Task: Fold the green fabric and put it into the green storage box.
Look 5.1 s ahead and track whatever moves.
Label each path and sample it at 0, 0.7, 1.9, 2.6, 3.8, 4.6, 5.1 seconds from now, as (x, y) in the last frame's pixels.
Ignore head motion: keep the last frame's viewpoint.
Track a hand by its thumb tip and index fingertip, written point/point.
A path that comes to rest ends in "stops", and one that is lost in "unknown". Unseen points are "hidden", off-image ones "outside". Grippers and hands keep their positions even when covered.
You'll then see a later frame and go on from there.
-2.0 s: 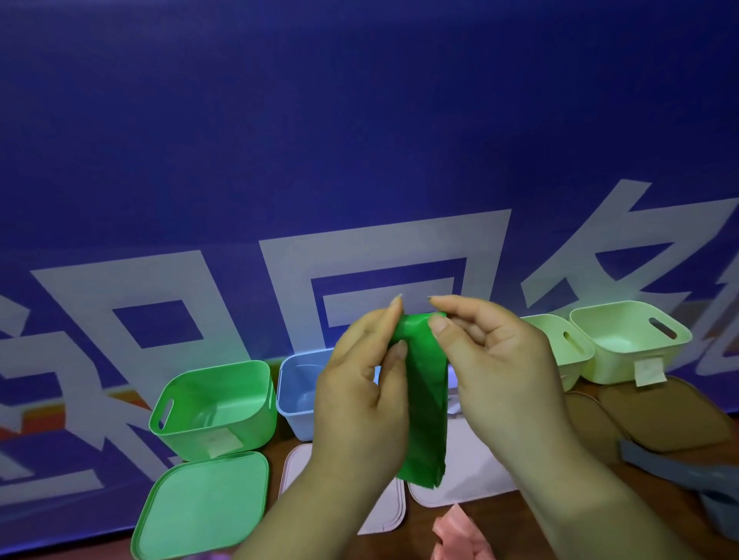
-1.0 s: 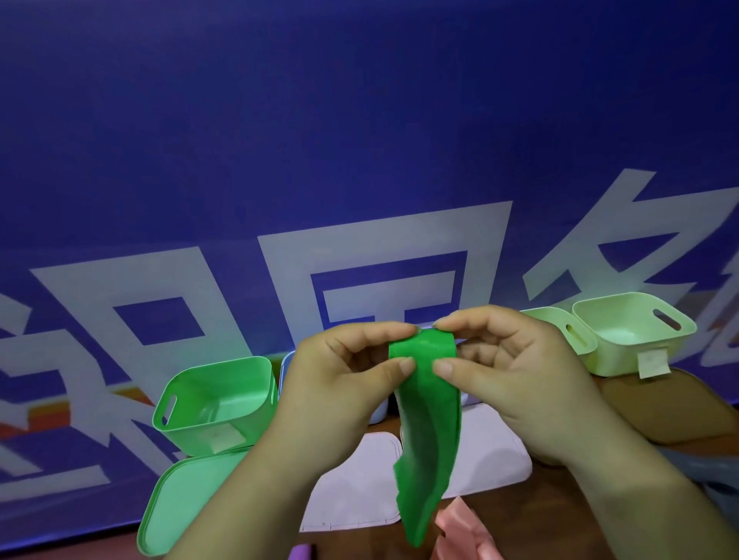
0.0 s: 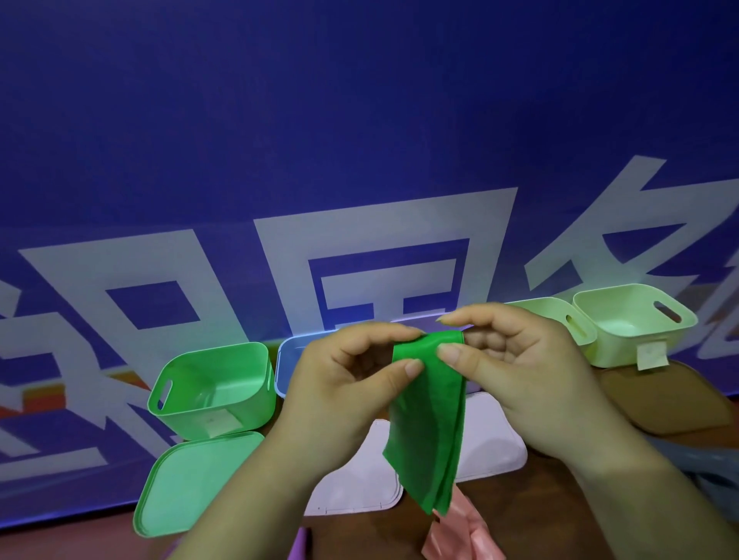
green fabric strip: (428, 416) (426, 415) (422, 406) (422, 397) (411, 402) stops
left hand: (412, 368)/(418, 337) (412, 362)/(414, 323) (415, 364)/(419, 335) (417, 373)/(413, 318) (405, 357)/(407, 330) (408, 379)/(407, 341) (406, 367)/(405, 342)
right hand: (443, 351)/(439, 326) (442, 378)/(438, 340) (436, 382)/(442, 340) (442, 371)/(443, 337) (428, 378)/(429, 339) (440, 363)/(427, 347) (430, 385)/(430, 340)

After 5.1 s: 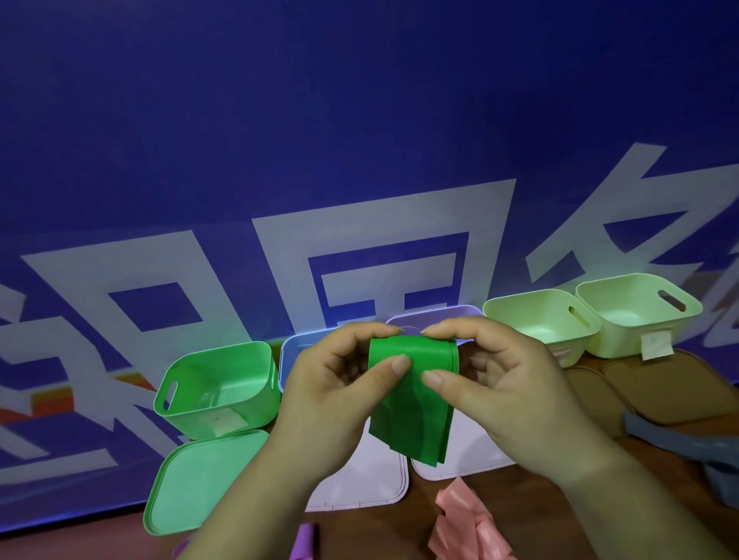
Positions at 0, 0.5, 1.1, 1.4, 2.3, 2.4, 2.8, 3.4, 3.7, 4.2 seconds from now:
green fabric strip: (412, 398) (413, 400) (424, 401) (419, 392) (424, 393) (424, 392) (419, 384) (418, 377) stops
left hand: (404, 362)/(402, 337) (405, 359)/(406, 340) (411, 383)/(408, 342) (416, 381)/(406, 340) (410, 385)/(409, 342) (410, 385)/(409, 342) (407, 374)/(402, 336) (413, 387)/(408, 338) (415, 384)/(406, 338) (409, 375)/(404, 335)
right hand: (428, 379)/(427, 334) (430, 375)/(427, 339) (440, 362)/(429, 339) (431, 374)/(428, 333) (439, 369)/(430, 339) (439, 368)/(429, 340) (426, 382)/(430, 331) (426, 370)/(432, 336) (435, 369)/(431, 337) (427, 381)/(431, 340)

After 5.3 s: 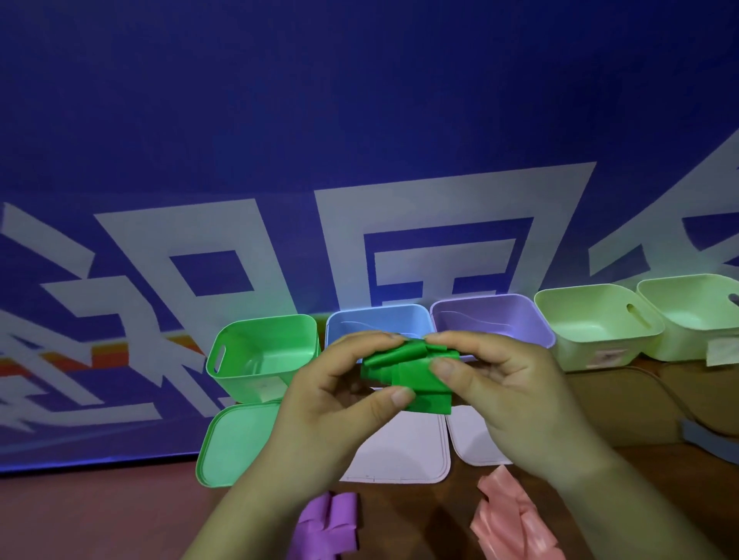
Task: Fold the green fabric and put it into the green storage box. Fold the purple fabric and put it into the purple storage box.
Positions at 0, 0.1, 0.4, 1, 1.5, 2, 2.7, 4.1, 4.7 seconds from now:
green fabric strip: (411, 373) (390, 373) (318, 369) (257, 347) (305, 366) (295, 357) stops
purple fabric strip: (326, 523) (326, 523) (326, 523) (326, 523) (326, 523) (326, 523) (326, 523) (350, 461) (397, 504)
left hand: (409, 394)/(402, 342) (391, 396)/(382, 346) (315, 380)/(311, 347) (257, 350)/(258, 334) (295, 365)/(312, 358) (288, 353)/(293, 335) (277, 528)/(282, 487) (305, 471)/(306, 464) (401, 490)/(403, 463)
right hand: (441, 367)/(427, 338) (418, 368)/(406, 340) (340, 366)/(333, 345) (312, 361)/(331, 343) (332, 369)/(346, 365) (329, 374)/(344, 363) (331, 517)/(346, 490) (372, 441)/(371, 433) (434, 423)/(441, 409)

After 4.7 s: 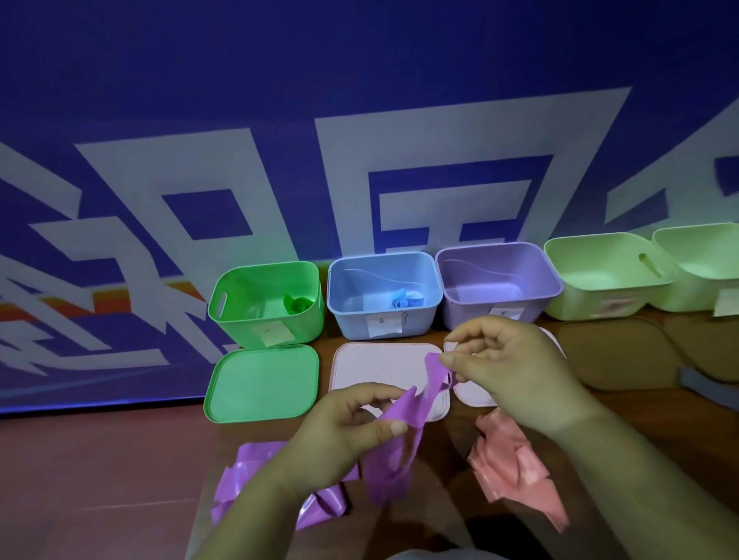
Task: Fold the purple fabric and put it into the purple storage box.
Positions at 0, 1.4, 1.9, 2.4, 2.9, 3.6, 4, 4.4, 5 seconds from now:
purple fabric strip: (398, 439) (432, 398) (427, 389) (405, 338) (432, 371) (440, 357) (401, 372) (425, 368) (389, 366)
left hand: (406, 422)/(408, 398) (431, 364)/(427, 366) (424, 346)/(419, 325) (387, 296)/(396, 284) (385, 314)/(369, 307) (436, 358)/(418, 310) (408, 329)/(417, 284) (390, 328)/(404, 291) (387, 322)/(402, 310)
right hand: (441, 359)/(448, 345) (449, 378)/(444, 308) (446, 347)/(448, 310) (427, 373)/(428, 307) (442, 353)/(445, 305) (459, 324)/(470, 297) (434, 331)/(427, 289) (417, 343)/(421, 314) (424, 333)/(429, 308)

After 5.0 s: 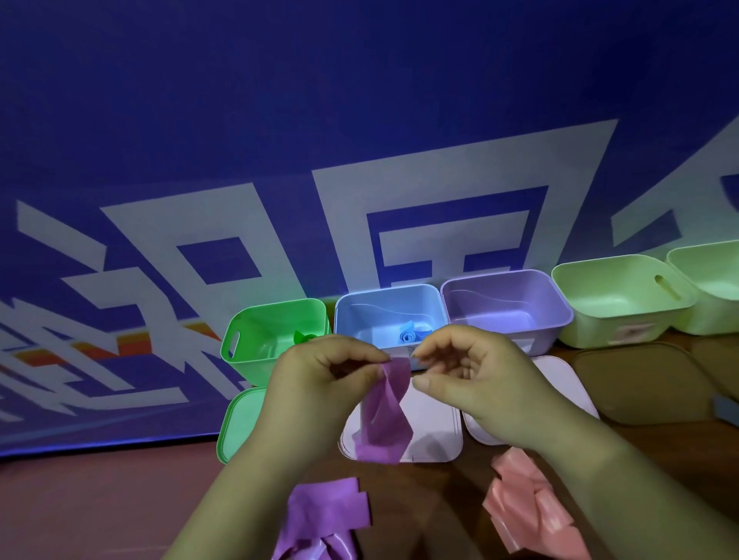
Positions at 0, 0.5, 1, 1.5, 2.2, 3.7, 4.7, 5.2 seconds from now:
purple fabric strip: (385, 412) (424, 410) (418, 393) (428, 393) (415, 479) (383, 499) (367, 502) (253, 513)
left hand: (376, 371)/(388, 360) (373, 365)/(388, 354) (396, 336)/(394, 312) (394, 356)/(407, 314) (360, 456)/(368, 451) (292, 510)/(300, 488) (329, 478)/(322, 455) (241, 505)/(240, 495)
right hand: (411, 382)/(414, 357) (415, 371)/(418, 340) (414, 326)/(423, 321) (436, 398)/(436, 368) (473, 505)/(464, 488) (463, 503)/(458, 491) (354, 490)/(349, 459) (315, 489)/(309, 470)

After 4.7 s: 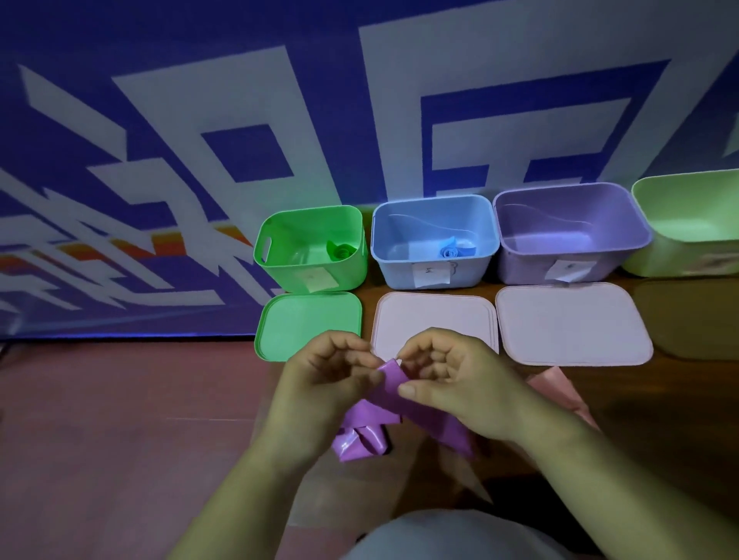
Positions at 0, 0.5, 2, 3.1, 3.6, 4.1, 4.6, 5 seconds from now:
purple fabric strip: (416, 404) (298, 402) (289, 371) (529, 396) (539, 351) (544, 376) (346, 389) (260, 397)
purple fabric strip: (365, 418) (365, 418) (333, 384) (550, 410) (561, 359) (563, 382) (347, 393) (256, 400)
left hand: (376, 379)/(370, 357) (286, 395)/(285, 386) (275, 347)/(278, 342) (493, 306)/(491, 301) (504, 306)/(529, 303) (514, 334)/(517, 321) (320, 349)/(323, 342) (248, 374)/(247, 370)
right hand: (402, 392)/(399, 362) (357, 388)/(351, 370) (372, 365)/(365, 360) (528, 316)/(546, 299) (554, 308)/(578, 293) (532, 322)/(555, 296) (404, 351)/(405, 342) (382, 403)/(394, 394)

